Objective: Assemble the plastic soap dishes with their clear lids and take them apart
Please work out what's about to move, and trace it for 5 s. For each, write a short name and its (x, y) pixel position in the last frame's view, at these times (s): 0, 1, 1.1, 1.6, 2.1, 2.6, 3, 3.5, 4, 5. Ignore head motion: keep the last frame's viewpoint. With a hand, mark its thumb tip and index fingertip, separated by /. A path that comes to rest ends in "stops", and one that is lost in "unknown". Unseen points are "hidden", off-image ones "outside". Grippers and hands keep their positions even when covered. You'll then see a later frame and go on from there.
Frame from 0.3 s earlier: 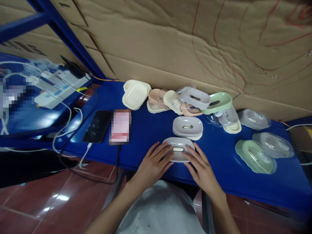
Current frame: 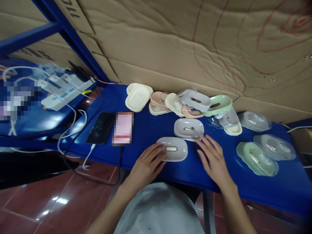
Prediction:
lavender slotted soap dish tray: (172, 149) (169, 155) (169, 154) (170, 152) (169, 155) (171, 157) (171, 158) (188, 169) (244, 172) (247, 175)
cream soap dish base: (171, 149) (168, 155) (168, 154) (169, 153) (168, 155) hidden hidden hidden hidden hidden
lavender slotted soap dish tray: (189, 128) (217, 143) (218, 142) (218, 144) (219, 145) (219, 145) (219, 145) (219, 145) (219, 145) (179, 153)
cream soap dish base: (190, 138) (190, 138) (190, 138) (190, 138) (190, 138) (190, 138) (190, 138) (190, 138) (185, 146) hidden
clear plastic lid with sticker: (187, 97) (187, 97) (187, 97) (188, 99) (182, 136) (171, 156) (171, 157) (188, 168) (244, 171) (248, 174)
left hand: (163, 161)/(168, 155) (161, 167)/(163, 161) (161, 166)/(162, 161) (163, 164)/(164, 159) (160, 166)/(160, 154) (162, 168)/(162, 147) (162, 169)/(163, 149) (169, 173)/(171, 151) (172, 153)/(176, 147) (163, 153)/(169, 146)
right hand: (198, 152)/(195, 140) (218, 158)/(219, 151) (217, 158)/(217, 151) (180, 109)/(173, 101) (197, 138)/(190, 134) (176, 173)/(170, 156) (177, 172)/(168, 162) (193, 184)/(187, 171) (240, 184)/(249, 171) (179, 166)/(171, 157)

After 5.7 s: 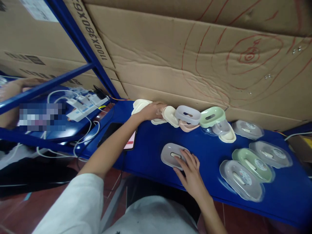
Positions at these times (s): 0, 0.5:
clear plastic lid: (160, 111) (147, 119)
left hand: (164, 118)/(168, 107) (149, 126)/(146, 112)
right hand: (177, 168)/(174, 157) (181, 164)/(185, 148)

